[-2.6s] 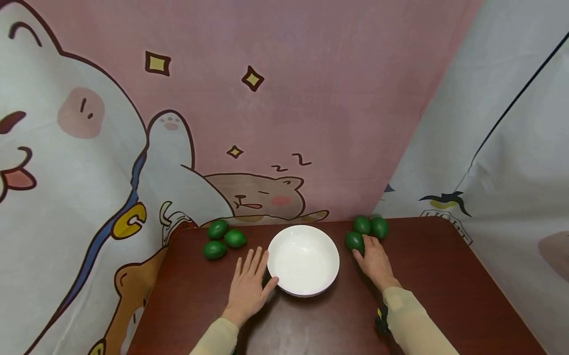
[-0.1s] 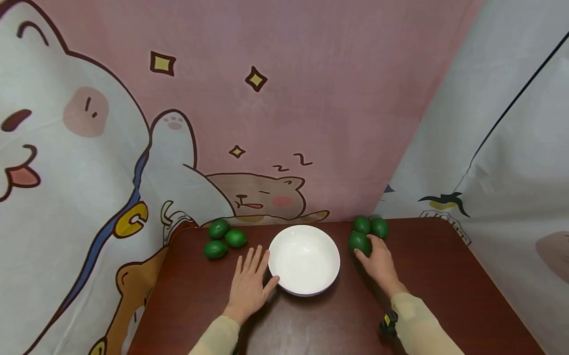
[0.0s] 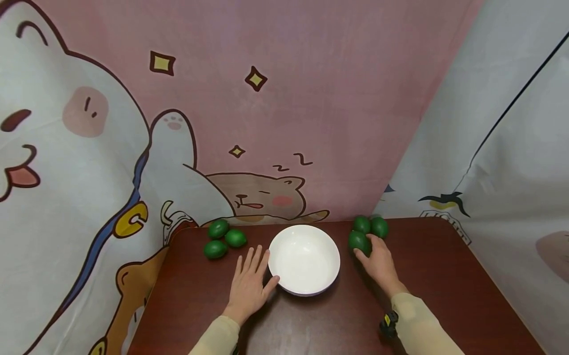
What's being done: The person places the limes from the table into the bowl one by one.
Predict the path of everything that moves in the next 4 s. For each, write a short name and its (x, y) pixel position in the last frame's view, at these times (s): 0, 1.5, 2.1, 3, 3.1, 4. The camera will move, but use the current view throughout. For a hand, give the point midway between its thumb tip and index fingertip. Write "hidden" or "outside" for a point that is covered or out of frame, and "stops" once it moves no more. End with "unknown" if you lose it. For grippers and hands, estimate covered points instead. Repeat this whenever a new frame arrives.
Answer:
green lime: (359, 243) (346, 239) (334, 240) (319, 254) (317, 257) (310, 270)
right hand: (369, 243) (355, 241) (343, 243) (326, 256) (325, 259) (316, 271)

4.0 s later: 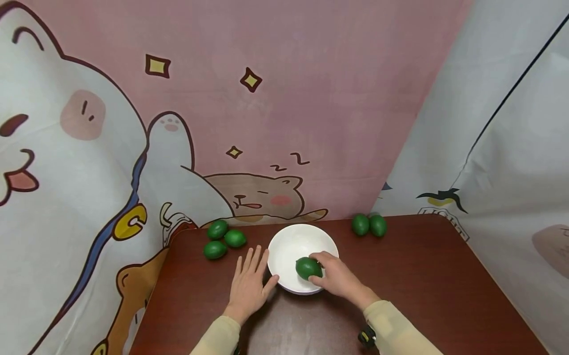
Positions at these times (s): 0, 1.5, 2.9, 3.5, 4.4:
right hand: (315, 270) (314, 277) (324, 267) (333, 260) (344, 251)

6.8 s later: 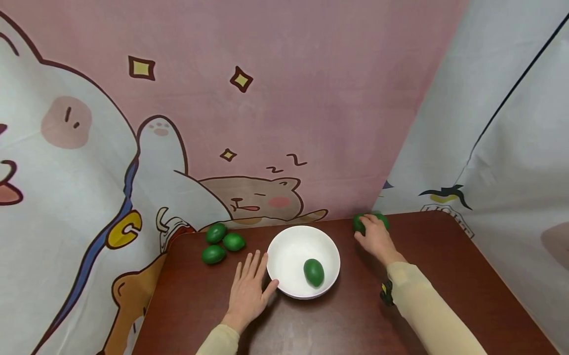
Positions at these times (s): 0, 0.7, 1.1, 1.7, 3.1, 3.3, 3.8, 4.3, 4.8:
green lime: (360, 225) (360, 225) (360, 224) (360, 225) (359, 228) (359, 229) (359, 231) (360, 237) (357, 244)
right hand: (366, 225) (361, 228) (361, 230) (362, 229) (363, 230) (364, 231) (364, 234) (365, 237) (363, 244)

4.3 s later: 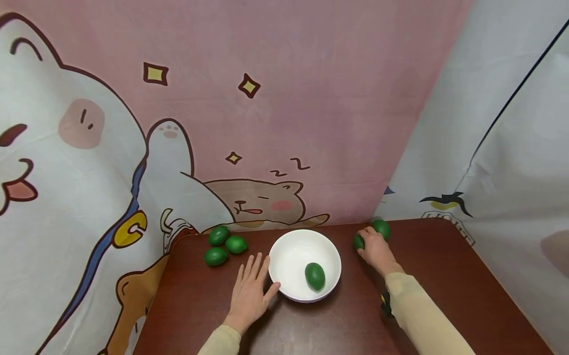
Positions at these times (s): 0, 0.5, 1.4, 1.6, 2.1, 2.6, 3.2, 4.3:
green lime: (361, 241) (359, 248) (357, 260) (356, 263) (354, 267) (355, 267) (357, 266) (356, 257)
right hand: (366, 242) (365, 248) (363, 261) (362, 265) (361, 269) (363, 267) (362, 266) (363, 256)

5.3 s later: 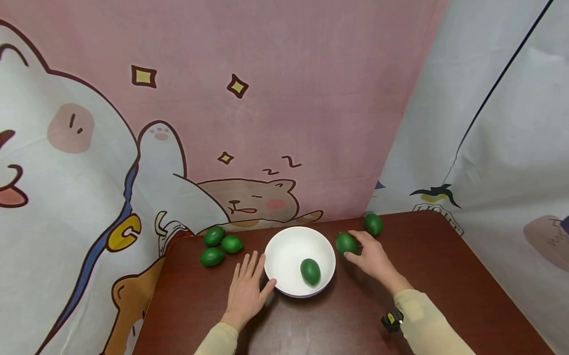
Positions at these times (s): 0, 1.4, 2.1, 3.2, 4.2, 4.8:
green lime: (347, 244) (335, 243) (329, 244) (324, 249) (321, 251) (319, 251)
right hand: (354, 243) (340, 243) (335, 244) (327, 249) stops

